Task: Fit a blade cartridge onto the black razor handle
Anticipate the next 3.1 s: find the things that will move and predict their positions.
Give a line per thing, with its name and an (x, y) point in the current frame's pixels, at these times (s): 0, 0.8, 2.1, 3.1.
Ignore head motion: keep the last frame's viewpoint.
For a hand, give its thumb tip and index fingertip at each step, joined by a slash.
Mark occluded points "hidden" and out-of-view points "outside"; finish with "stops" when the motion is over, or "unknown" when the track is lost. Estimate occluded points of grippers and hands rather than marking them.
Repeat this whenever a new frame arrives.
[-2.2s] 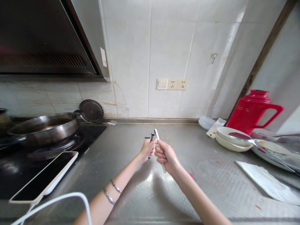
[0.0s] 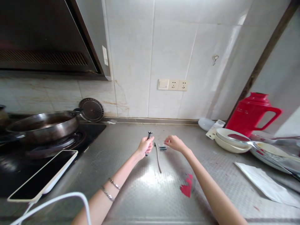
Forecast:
razor blade cartridge: (163, 147) (162, 147) (157, 138) (152, 131)
right hand: (165, 143)/(165, 144) (164, 147)/(163, 148) (160, 140)/(156, 138) (156, 132)/(153, 131)

